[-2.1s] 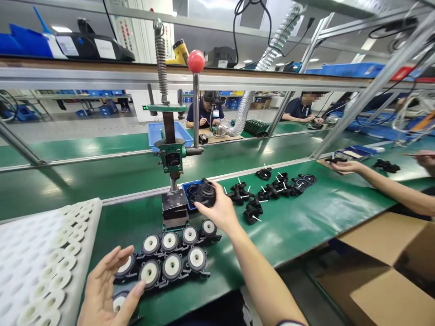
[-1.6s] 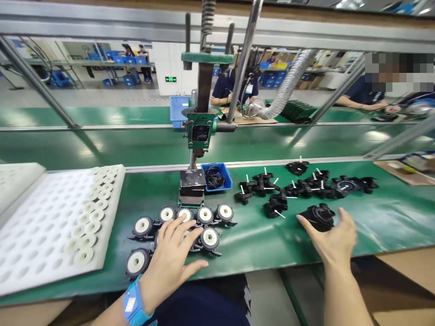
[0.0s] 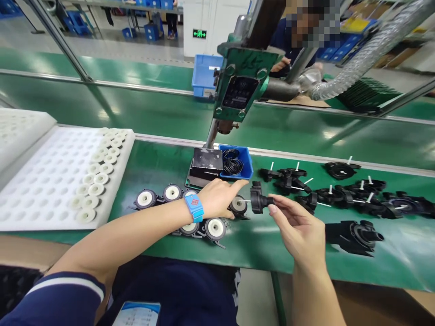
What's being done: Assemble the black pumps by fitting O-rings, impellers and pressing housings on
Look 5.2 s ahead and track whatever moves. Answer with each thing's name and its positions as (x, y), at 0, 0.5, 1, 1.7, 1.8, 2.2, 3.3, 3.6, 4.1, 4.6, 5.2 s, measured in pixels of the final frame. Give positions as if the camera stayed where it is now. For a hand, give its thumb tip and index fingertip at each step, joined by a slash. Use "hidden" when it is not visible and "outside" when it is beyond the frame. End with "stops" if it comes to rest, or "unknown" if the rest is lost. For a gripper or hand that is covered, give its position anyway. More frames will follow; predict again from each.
black pump body with white impeller: (239, 206) (236, 207) (236, 205) (240, 205) (241, 205) (241, 206) (243, 206) (247, 209) (237, 214) (210, 221) (210, 220)
black pump housing cover with white shaft: (258, 197) (237, 200) (237, 201) (250, 205) (252, 206) (253, 206) (255, 206) (261, 210) (279, 232) hidden (186, 203)
left hand: (233, 218)/(246, 181) (231, 215)/(242, 174) (233, 215)/(240, 186) (235, 213)/(243, 195) (235, 219)/(246, 192) (232, 214)/(236, 194) (235, 210)/(230, 208) (241, 221)/(234, 209) (250, 250)/(249, 187) (227, 247)/(222, 191) (209, 235)/(204, 181)
right hand: (270, 205)/(271, 196) (246, 203)/(251, 194) (242, 208)/(242, 197) (239, 216)/(247, 195) (241, 217)/(253, 192) (243, 214)/(250, 197) (244, 215)/(253, 199) (248, 217)/(256, 200) (260, 228)/(265, 196) (230, 230)/(244, 201) (255, 202)/(220, 177)

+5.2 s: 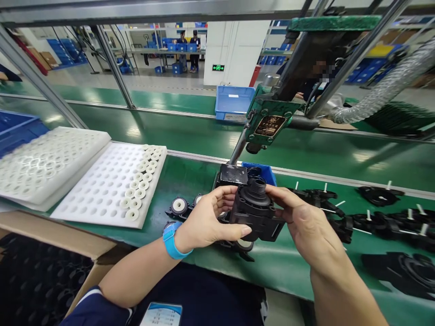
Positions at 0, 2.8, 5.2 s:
black pump body with white impeller: (253, 220) (241, 172) (243, 171)
black pump housing cover with white shaft: (255, 196) (245, 161) (247, 161)
left hand: (252, 233)/(241, 191) (245, 178)/(240, 155) (247, 178)/(239, 157)

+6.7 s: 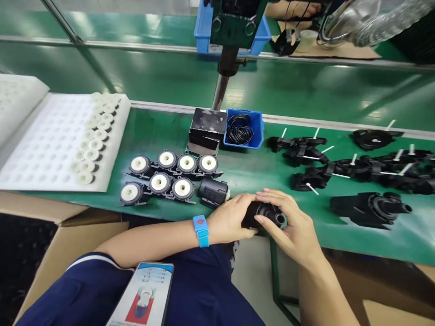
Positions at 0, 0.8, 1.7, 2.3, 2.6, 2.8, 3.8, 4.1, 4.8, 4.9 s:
black pump body with white impeller: (256, 216) (261, 220) (261, 216) (266, 221) (265, 221) (264, 221) (263, 219) (261, 218) (322, 213) (336, 214)
black pump housing cover with white shaft: (271, 216) (276, 219) (274, 217) (279, 221) (279, 221) (278, 221) (276, 220) (274, 218) (349, 217) (359, 217)
left hand: (256, 230)/(263, 201) (252, 224)/(260, 198) (253, 221)/(260, 198) (254, 220)/(260, 198) (255, 222)/(260, 198) (258, 224)/(260, 198) (255, 223)/(259, 198) (258, 224)/(259, 198) (216, 192)/(219, 197) (218, 195)/(222, 199)
right hand: (256, 215)/(258, 198) (258, 222)/(258, 195) (254, 217)/(260, 198) (251, 218)/(258, 196) (252, 218)/(257, 195) (254, 220)/(259, 195) (253, 219)/(260, 194) (254, 220)/(259, 195) (314, 218)/(342, 196) (284, 216)/(295, 197)

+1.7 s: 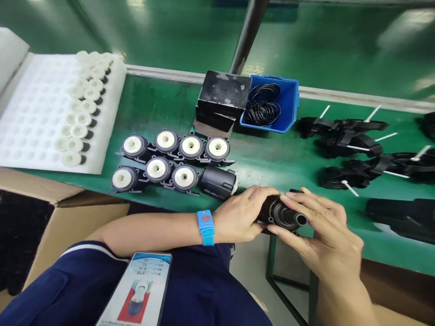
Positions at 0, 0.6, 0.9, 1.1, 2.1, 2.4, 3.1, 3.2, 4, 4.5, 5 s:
black pump body with white impeller: (271, 211) (277, 217) (276, 216) (274, 216) (273, 214) (271, 213) (352, 217) (372, 220) stops
black pump housing cover with white shaft: (287, 214) (294, 219) (293, 219) (292, 219) (290, 217) (287, 215) (394, 227) (410, 229) stops
black pump body with white impeller: (219, 182) (219, 182) (219, 182) (219, 182) (219, 182) (219, 182) (226, 179) (228, 180) (251, 208) (248, 204) (246, 204)
black pump housing cover with white shaft: (345, 176) (345, 176) (345, 176) (345, 176) (345, 176) (345, 176) (345, 176) (345, 176) (313, 172) (278, 202) (271, 206)
left hand: (266, 222)/(280, 197) (267, 220)/(278, 196) (268, 222)/(278, 196) (271, 225)/(279, 195) (268, 223)/(277, 196) (271, 225)/(276, 195) (225, 186)/(228, 193) (226, 190)/(231, 195) (253, 231)/(254, 183) (253, 228)/(255, 175) (253, 228)/(255, 173)
right hand: (269, 218)/(282, 198) (265, 220)/(278, 195) (266, 219)/(279, 194) (268, 221)/(281, 195) (267, 220)/(282, 194) (268, 222)/(282, 195) (359, 233)/(425, 212) (314, 226)/(338, 203) (352, 166)/(345, 157) (297, 190)/(273, 175) (285, 193)/(267, 177)

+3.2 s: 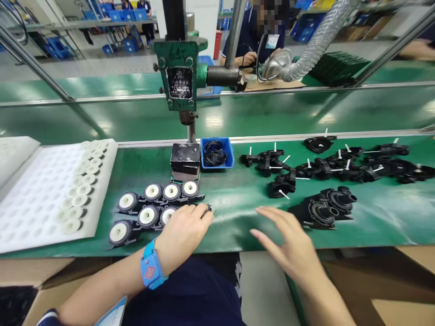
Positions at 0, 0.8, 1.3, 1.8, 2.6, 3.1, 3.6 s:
black pump body with white impeller: (205, 211) (225, 229) (224, 227) (222, 228) stops
black pump housing cover with white shaft: (281, 186) (260, 191) (244, 219) (241, 225) (234, 225) stops
left hand: (202, 219)/(206, 222) (229, 247)/(216, 208) (230, 245)/(218, 202) (229, 245)/(217, 201) (227, 244)/(218, 200) (227, 240)/(222, 211) (226, 240)/(224, 213)
right hand: (260, 228)/(263, 208) (264, 184)/(265, 178) (238, 206)/(229, 199) (235, 210)/(226, 202) (220, 229)/(220, 215) (222, 230)/(217, 212) (223, 230)/(217, 213)

